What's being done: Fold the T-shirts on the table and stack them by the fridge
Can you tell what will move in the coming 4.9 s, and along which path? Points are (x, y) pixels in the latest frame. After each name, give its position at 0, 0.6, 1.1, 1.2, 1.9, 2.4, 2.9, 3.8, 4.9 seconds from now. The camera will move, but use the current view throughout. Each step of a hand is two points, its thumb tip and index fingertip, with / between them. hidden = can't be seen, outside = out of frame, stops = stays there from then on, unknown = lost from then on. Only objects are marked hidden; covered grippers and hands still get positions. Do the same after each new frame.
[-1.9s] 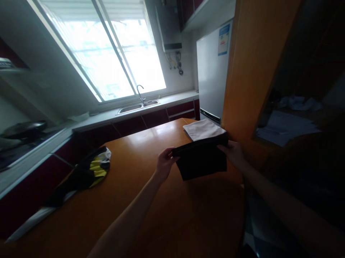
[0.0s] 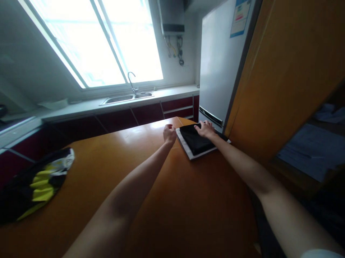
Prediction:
black T-shirt with yellow and white print: (32, 188) (32, 188) (32, 188) (32, 188) (32, 188) (32, 188) (32, 188) (54, 200) (118, 172)
crumpled white T-shirt: outside outside outside outside outside outside outside outside (83, 197)
left hand: (174, 128)/(173, 126) (109, 180)/(108, 172) (80, 211)/(85, 205) (96, 208)/(101, 199) (113, 214)/(114, 196) (113, 213)/(114, 196) (70, 205)/(71, 194) (88, 211)/(98, 197) (60, 230)/(36, 214)
right hand: (195, 125)/(200, 122) (200, 127)/(203, 122) (174, 145)/(176, 137) (154, 165)/(156, 154) (140, 198)/(144, 184) (141, 197)/(145, 183) (141, 197)/(145, 183) (141, 197)/(145, 183) (139, 174)/(148, 163)

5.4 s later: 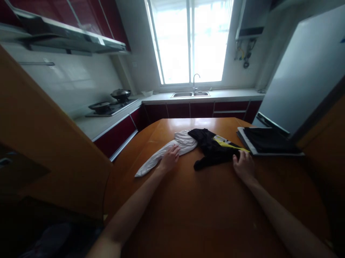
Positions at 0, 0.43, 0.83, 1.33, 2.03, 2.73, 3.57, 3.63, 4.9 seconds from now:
black T-shirt with yellow and white print: (216, 148) (213, 146) (215, 147) (216, 146) (208, 151) (206, 172) (193, 185) (193, 186) (199, 156)
crumpled white T-shirt: (170, 149) (160, 144) (151, 145) stops
left hand: (178, 154)/(182, 147) (179, 141)/(180, 137) (180, 141)/(179, 135) (208, 168)/(212, 161) (180, 156)/(187, 152) (195, 166)/(193, 158) (177, 151)/(180, 145) (180, 151)/(181, 147) (178, 139)/(178, 138)
right hand: (235, 155)/(239, 151) (226, 158)/(227, 152) (226, 157)/(227, 152) (223, 163)/(227, 162) (220, 173)/(221, 171) (232, 169)/(230, 161) (228, 200)/(227, 191) (230, 198)/(228, 195) (216, 137)/(215, 137)

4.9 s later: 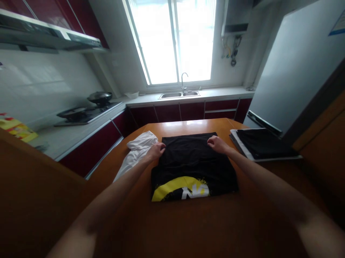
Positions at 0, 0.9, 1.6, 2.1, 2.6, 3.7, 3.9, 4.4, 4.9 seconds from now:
black T-shirt with yellow and white print: (191, 166) (198, 203) (198, 210) (199, 200) (200, 218) (198, 207) stops
left hand: (164, 149)/(165, 148) outside (167, 232)/(171, 231) outside/(173, 246) (112, 236)/(111, 229) (168, 184)/(166, 172) (166, 181)/(161, 170) (168, 156)/(166, 150) (172, 147)/(169, 142)

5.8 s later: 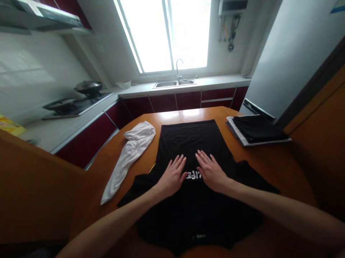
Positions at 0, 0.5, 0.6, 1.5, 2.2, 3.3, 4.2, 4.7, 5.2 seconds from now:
left hand: (187, 172)/(188, 158) (191, 210)/(197, 189) (191, 203)/(193, 183) (189, 174)/(191, 162) (194, 178)/(194, 164) (197, 182)/(196, 167) (204, 196)/(203, 176) unknown
right hand: (198, 167)/(194, 155) (208, 206)/(203, 187) (209, 201)/(206, 183) (191, 168)/(192, 157) (206, 161)/(209, 152) (205, 162)/(206, 153) stops

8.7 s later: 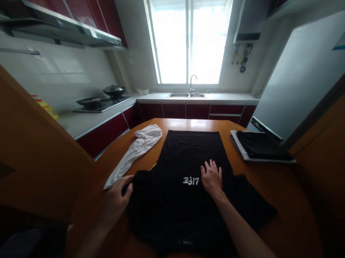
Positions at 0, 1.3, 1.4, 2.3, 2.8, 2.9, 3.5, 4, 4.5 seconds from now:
left hand: (135, 183)/(137, 176) (131, 179)/(128, 178) (138, 174)/(136, 171) (165, 192)/(167, 181) (151, 178)/(157, 173) (151, 172)/(157, 169) (157, 168)/(158, 167) (160, 172)/(164, 170) (160, 171)/(164, 169)
right hand: (204, 167)/(207, 162) (187, 167)/(185, 168) (182, 170)/(179, 173) (171, 187)/(170, 185) (172, 186)/(171, 185) (172, 186)/(172, 184) (171, 185)/(170, 185) (173, 186)/(172, 189) (173, 199)/(174, 191)

